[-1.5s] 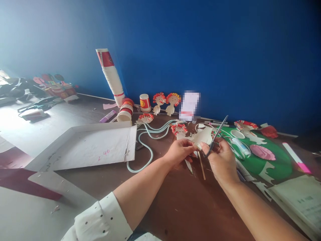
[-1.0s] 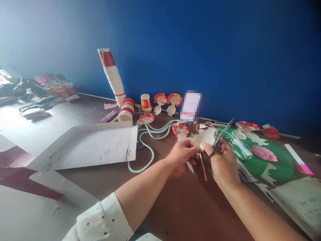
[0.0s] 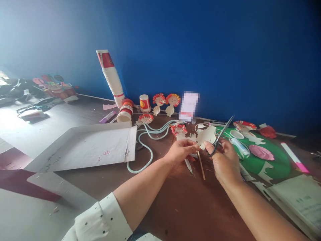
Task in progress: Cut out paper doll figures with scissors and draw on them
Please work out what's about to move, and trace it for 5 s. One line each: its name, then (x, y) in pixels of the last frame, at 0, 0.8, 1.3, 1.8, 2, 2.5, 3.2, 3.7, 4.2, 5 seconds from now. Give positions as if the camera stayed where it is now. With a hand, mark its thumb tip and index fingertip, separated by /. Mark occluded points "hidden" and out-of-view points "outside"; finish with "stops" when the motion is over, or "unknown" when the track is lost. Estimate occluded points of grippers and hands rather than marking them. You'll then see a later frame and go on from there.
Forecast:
black-handled scissors: (220, 137) (204, 142) (197, 146) (196, 148) stops
plain white paper doll cutout: (207, 137) (187, 126) stops
left hand: (202, 147)/(198, 147) (188, 134)/(186, 136) stops
right hand: (204, 142)/(210, 136) (199, 147)/(197, 143) (192, 152)/(191, 148) (191, 152)/(190, 149) stops

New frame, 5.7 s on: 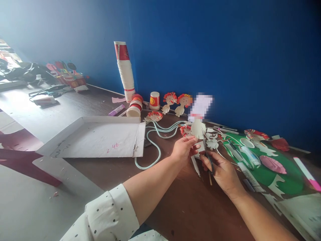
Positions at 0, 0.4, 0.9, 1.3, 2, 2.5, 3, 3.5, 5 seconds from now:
black-handled scissors: (206, 151) (206, 152) (204, 154) (205, 154) (205, 154) (205, 153) (205, 154) (205, 154) (234, 128)
plain white paper doll cutout: (198, 129) (198, 130) (195, 130) (197, 132) (197, 133) (198, 133) (198, 134) (198, 134) (220, 127)
left hand: (200, 138)/(196, 138) (200, 138)/(196, 138) (202, 138)/(196, 140) (203, 139)/(197, 143) (203, 140)/(198, 143) (205, 141)/(198, 145) (205, 141)/(198, 145) (205, 141)/(199, 145) (222, 138)/(215, 135)
right hand: (200, 157)/(199, 154) (200, 158)/(199, 154) (199, 160)/(197, 155) (199, 161)/(197, 154) (200, 160)/(196, 154) (199, 158)/(196, 153) (200, 158)/(197, 153) (199, 158)/(197, 153) (222, 129)/(226, 126)

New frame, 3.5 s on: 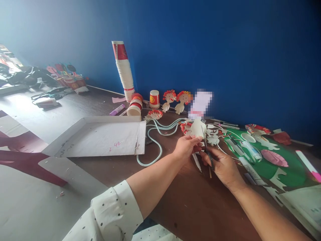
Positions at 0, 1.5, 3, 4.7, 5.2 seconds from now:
black-handled scissors: (206, 149) (235, 121) (241, 120) (212, 126) (210, 127)
plain white paper doll cutout: (198, 129) (220, 121) (207, 112) (200, 116) (204, 118)
left hand: (205, 136)/(200, 140) (222, 132)/(216, 129) (210, 117)/(206, 121) (207, 116)/(205, 120) unknown
right hand: (200, 152)/(198, 148) (222, 124)/(226, 120) (229, 120)/(229, 119) (206, 127)/(203, 126) (204, 130)/(203, 126)

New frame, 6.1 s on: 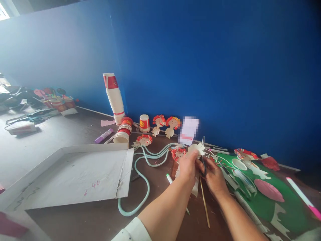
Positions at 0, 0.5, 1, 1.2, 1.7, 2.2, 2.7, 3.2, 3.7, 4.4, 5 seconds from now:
black-handled scissors: (203, 157) (203, 157) (203, 156) (203, 156) (202, 156) (204, 155) (207, 155) (205, 156) (202, 156) (198, 161) (198, 161)
plain white paper doll cutout: (197, 149) (197, 149) (197, 148) (197, 148) (196, 148) (194, 147) (194, 147) (191, 146) (186, 143) (186, 140) (187, 139)
left hand: (198, 151)/(199, 157) (198, 151)/(197, 154) (198, 150)/(198, 157) (198, 150)/(198, 157) (198, 149)/(198, 155) (196, 149)/(195, 150) (199, 149)/(196, 148) (197, 147)/(189, 152) (193, 145)/(189, 146) (190, 144)/(186, 144) (192, 144)/(186, 147)
right hand: (197, 162)/(196, 154) (196, 161)/(195, 155) (196, 162)/(195, 154) (196, 161)/(195, 154) (196, 161)/(195, 154) (198, 160)/(197, 155) (200, 158)/(198, 155) (199, 159)/(197, 155) (197, 160)/(194, 157) (194, 164)/(191, 161) (193, 164)/(191, 161)

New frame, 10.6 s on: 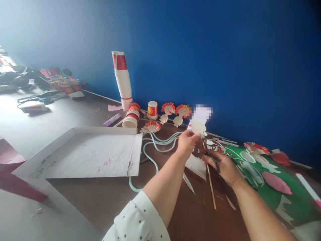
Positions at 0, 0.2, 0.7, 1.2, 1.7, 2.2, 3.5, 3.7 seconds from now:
black-handled scissors: (207, 151) (210, 149) (230, 143) (234, 143) (233, 144) (229, 143) stops
plain white paper doll cutout: (198, 127) (195, 126) (212, 137) (216, 137) (217, 137) (212, 138) (207, 142) (207, 143)
left hand: (203, 133)/(197, 134) (201, 132)/(196, 133) (215, 145)/(208, 142) (218, 151)/(210, 146) (218, 151)/(213, 148) (216, 145)/(210, 148) (215, 145)/(207, 145) (217, 148)/(209, 147)
right hand: (203, 156)/(200, 151) (206, 152)/(204, 149) (218, 145)/(218, 142) (220, 145)/(222, 142) (221, 145)/(224, 140) (217, 146)/(219, 139) stops

